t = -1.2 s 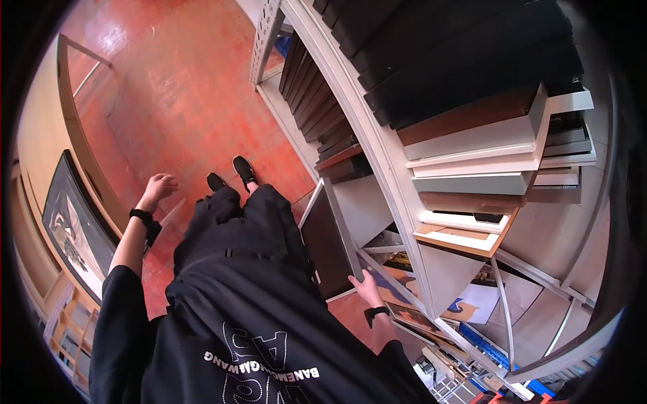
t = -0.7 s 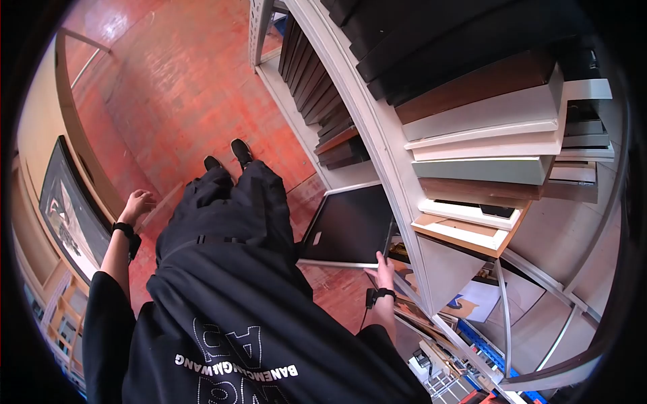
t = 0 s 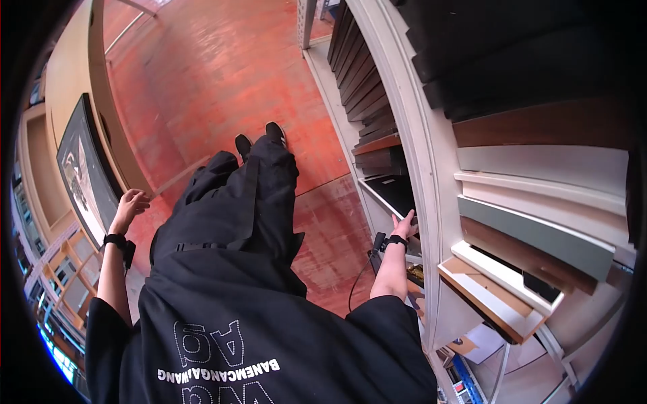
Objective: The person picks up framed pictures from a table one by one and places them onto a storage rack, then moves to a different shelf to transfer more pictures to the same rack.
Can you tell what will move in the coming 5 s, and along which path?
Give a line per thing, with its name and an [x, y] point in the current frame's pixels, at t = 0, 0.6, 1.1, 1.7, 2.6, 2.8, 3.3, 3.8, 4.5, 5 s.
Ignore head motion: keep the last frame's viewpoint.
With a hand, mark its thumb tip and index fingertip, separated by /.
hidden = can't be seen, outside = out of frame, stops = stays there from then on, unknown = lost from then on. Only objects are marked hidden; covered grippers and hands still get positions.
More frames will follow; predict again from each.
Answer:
silver picture frame with dark backing: [391, 197] [393, 168] stops
black-framed picture of a white-clad figure: [86, 174] [86, 174] [86, 174] [85, 184] [49, 223] [47, 219] [59, 204] [82, 220] [333, 275] [361, 314]
left hand: [141, 192]/[145, 194] [137, 219]/[142, 218] [119, 232]/[130, 229] [119, 226]/[131, 221] [52, 273]/[53, 259] [42, 265]/[43, 253] [52, 260]/[55, 247] [76, 310]/[76, 292] [335, 274]/[331, 269] [354, 311]/[349, 303]
right hand: [411, 208]/[419, 213] [403, 182]/[396, 183] [336, 205]/[334, 207] [324, 200]/[325, 202] [298, 162]/[299, 165] [297, 168]/[298, 168] [327, 236]/[326, 235] [337, 275]/[334, 272] [331, 328]/[347, 319] [356, 328]/[367, 320]

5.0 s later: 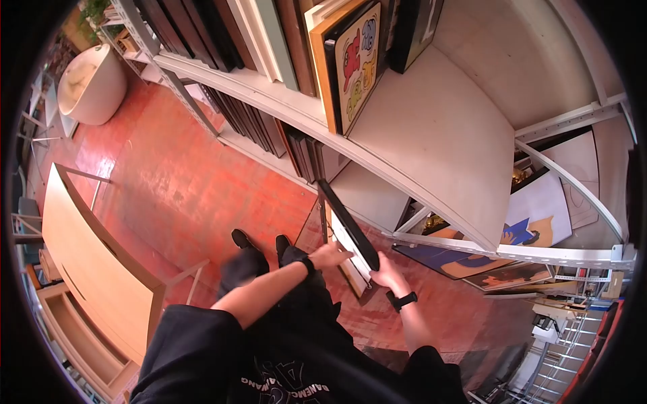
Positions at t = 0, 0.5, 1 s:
black-framed picture of a white-clad figure: [347, 242] [368, 234] [362, 180]
left hand: [349, 252]/[344, 253] [184, 273]/[190, 277] [190, 313]/[194, 312]
right hand: [371, 271]/[377, 257] [405, 251]/[407, 245] [395, 178]/[406, 176]

